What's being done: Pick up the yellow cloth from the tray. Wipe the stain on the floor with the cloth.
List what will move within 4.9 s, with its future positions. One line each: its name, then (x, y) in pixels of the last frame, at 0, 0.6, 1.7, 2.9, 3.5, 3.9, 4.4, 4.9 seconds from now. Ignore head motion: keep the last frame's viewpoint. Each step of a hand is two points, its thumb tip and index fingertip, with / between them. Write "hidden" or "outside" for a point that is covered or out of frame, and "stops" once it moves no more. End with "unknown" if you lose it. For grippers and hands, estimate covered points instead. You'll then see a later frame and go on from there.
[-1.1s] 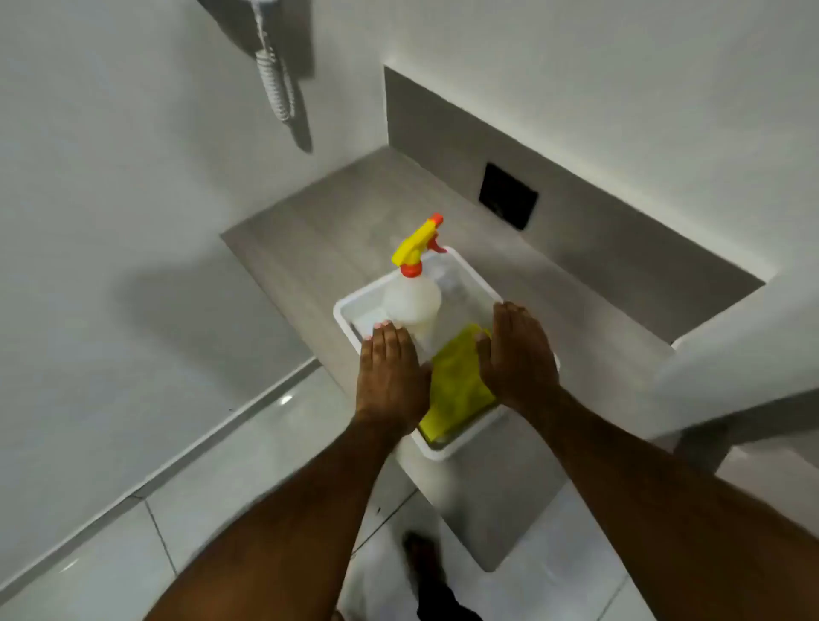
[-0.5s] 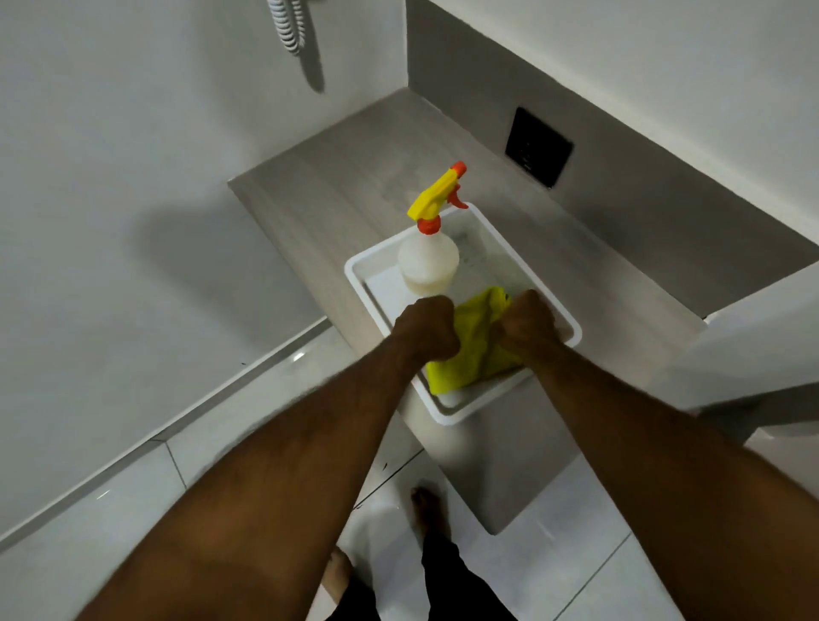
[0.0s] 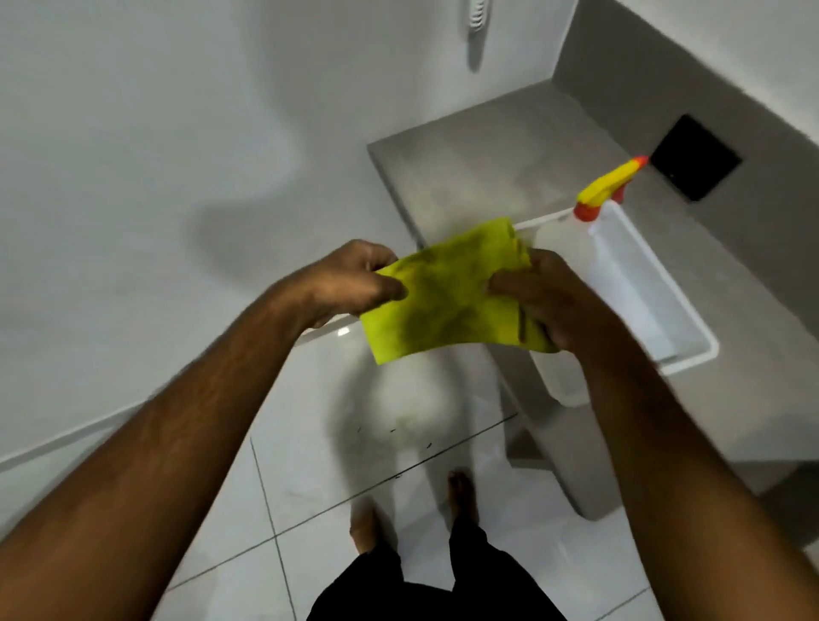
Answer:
yellow cloth: (450, 292) (382, 437) (406, 438) (398, 442) (380, 426) (404, 436) (411, 418) (423, 430)
left hand: (398, 292)/(400, 292) (363, 448)/(356, 453) (346, 462)/(331, 447) (348, 468)/(327, 434) (348, 468)/(327, 434) (349, 468)/(327, 434) (349, 470)/(332, 428) (350, 470)/(332, 428)
right hand: (485, 286)/(475, 266) (392, 433)/(395, 430) (398, 449)/(404, 434) (395, 457)/(397, 437) (371, 440)/(375, 421) (399, 449)/(404, 432) (404, 429)/(411, 411) (414, 443)/(423, 425)

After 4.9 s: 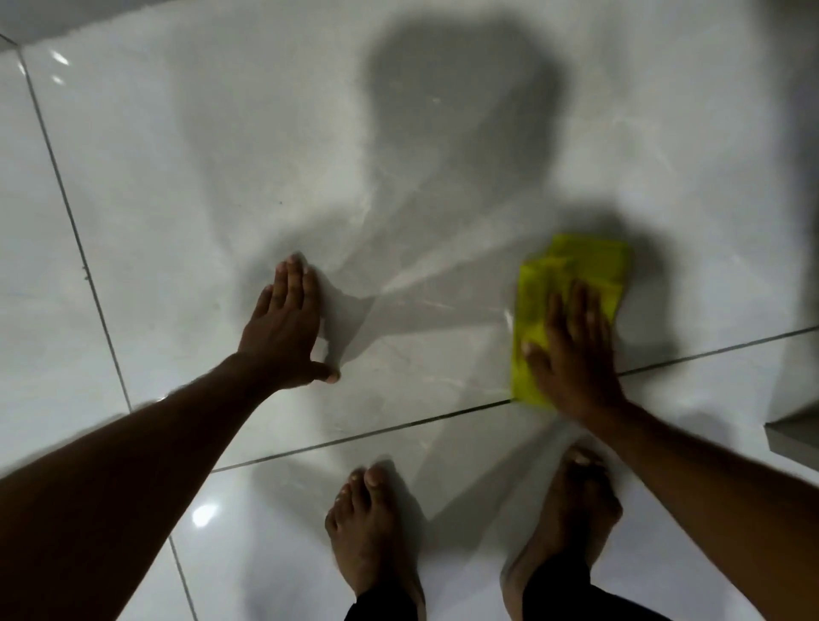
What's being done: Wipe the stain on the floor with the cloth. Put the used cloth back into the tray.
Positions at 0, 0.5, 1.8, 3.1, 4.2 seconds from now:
yellow cloth: (566, 316) (474, 376) (409, 362) hidden hidden
right hand: (528, 343)/(554, 300) (488, 419)/(461, 371) (440, 390)/(396, 387) unknown

